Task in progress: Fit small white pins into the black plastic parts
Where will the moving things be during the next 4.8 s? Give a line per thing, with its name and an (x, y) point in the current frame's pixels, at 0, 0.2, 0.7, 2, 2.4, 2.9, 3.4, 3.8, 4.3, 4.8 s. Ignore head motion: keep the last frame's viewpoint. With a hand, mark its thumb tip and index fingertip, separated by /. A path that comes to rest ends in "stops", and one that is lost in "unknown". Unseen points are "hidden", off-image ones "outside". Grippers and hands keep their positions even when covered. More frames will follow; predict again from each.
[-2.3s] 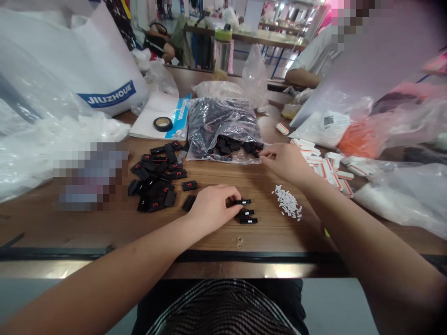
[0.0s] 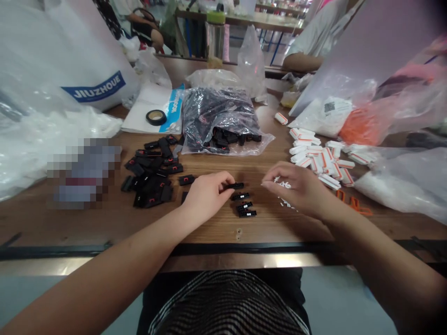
green-handled pick tool: (327, 221) (327, 221) (327, 221) (327, 221) (327, 221) (327, 221) (327, 221) (327, 221) (327, 221) (334, 213)
right hand: (266, 183)/(266, 187) (240, 184)/(241, 186) (237, 184)/(238, 186) (281, 176)/(277, 178) (300, 200)/(297, 203) (304, 200)/(303, 204) (300, 197)/(302, 202) (243, 185)/(245, 186) (241, 187)/(239, 189) (263, 186)/(252, 183)

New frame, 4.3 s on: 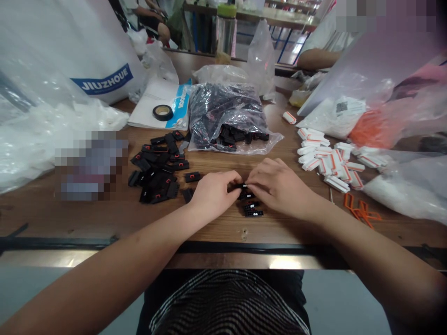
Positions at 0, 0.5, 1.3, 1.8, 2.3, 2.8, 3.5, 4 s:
green-handled pick tool: (332, 198) (343, 201) (359, 205) (290, 167) (283, 170) (282, 171) (287, 170) (281, 172)
right hand: (249, 186)/(247, 188) (273, 187)/(261, 182) (341, 204)/(341, 205) (274, 153)/(270, 173) (269, 157)/(263, 176) (268, 158)/(263, 177) (274, 157)/(266, 175) (268, 159)/(263, 177)

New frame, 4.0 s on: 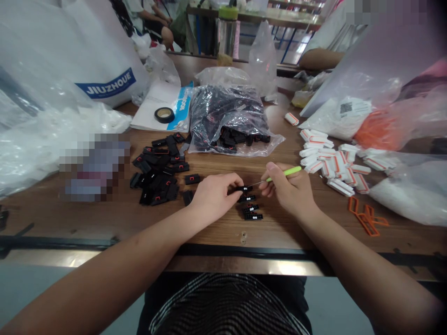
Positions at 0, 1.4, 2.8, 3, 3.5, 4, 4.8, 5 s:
green-handled pick tool: (281, 175) (292, 175) (289, 189) stops
left hand: (239, 193)/(242, 190) (239, 194)/(242, 190) (244, 203)/(245, 200) stops
right hand: (268, 162)/(263, 179) (277, 161)/(270, 179) (276, 174)/(267, 192) (276, 174)/(267, 192) (272, 178)/(266, 196) (278, 175)/(271, 193) (275, 176)/(268, 193) (273, 176)/(267, 194)

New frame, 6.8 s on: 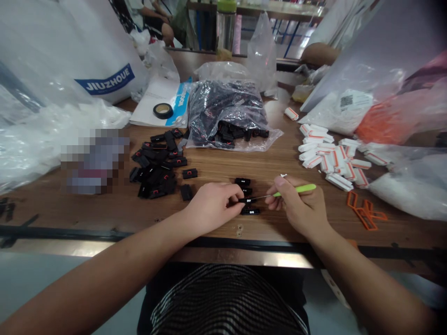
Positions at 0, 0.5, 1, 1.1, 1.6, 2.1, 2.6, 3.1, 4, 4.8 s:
green-handled pick tool: (291, 191) (290, 192) (287, 194) (286, 196) (290, 193) (292, 194) (288, 194) (307, 192) (300, 213) (299, 227)
left hand: (241, 205)/(243, 201) (241, 205)/(242, 202) (241, 204)/(242, 202) (241, 204)/(242, 203) (242, 205)/(242, 202) (242, 206)/(243, 203) (242, 205)/(242, 202) (241, 205)/(243, 202) (247, 218)/(244, 215) (247, 218)/(244, 216)
right hand: (275, 177)/(266, 195) (275, 179)/(267, 197) (273, 180)/(266, 199) (270, 184)/(265, 202) (276, 180)/(269, 197) (276, 181)/(268, 198) (273, 182)/(267, 199) (287, 180)/(278, 198) (283, 198)/(273, 215) (276, 213)/(272, 229)

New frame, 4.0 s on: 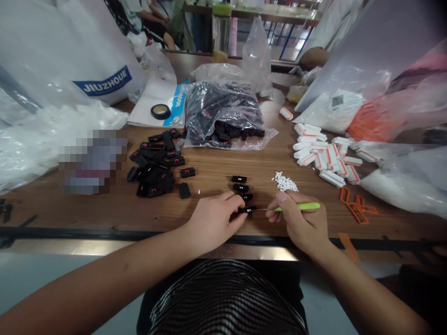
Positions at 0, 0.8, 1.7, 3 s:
green-handled pick tool: (293, 207) (292, 221) (293, 213) (298, 216)
right hand: (277, 194)/(268, 211) (271, 208)/(267, 224) (275, 201)/(267, 217) (278, 201)/(269, 216)

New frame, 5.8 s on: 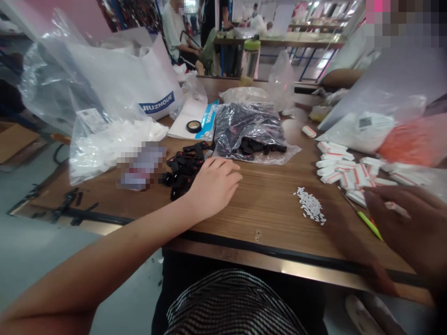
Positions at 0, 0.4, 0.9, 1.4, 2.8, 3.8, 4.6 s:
black plastic part: hidden (249, 149) (252, 150) (262, 201) (264, 217) (260, 216) (265, 216)
left hand: (236, 183)/(240, 182) (258, 200)/(256, 204) (256, 196)/(254, 198) (264, 212)/(271, 199) (259, 220)/(263, 218) stops
right hand: (361, 194)/(364, 194) (254, 154)/(247, 151) (255, 157)/(250, 149) (260, 205)/(256, 195) (331, 218)/(329, 219) (271, 217)/(268, 221) (328, 213)/(325, 215)

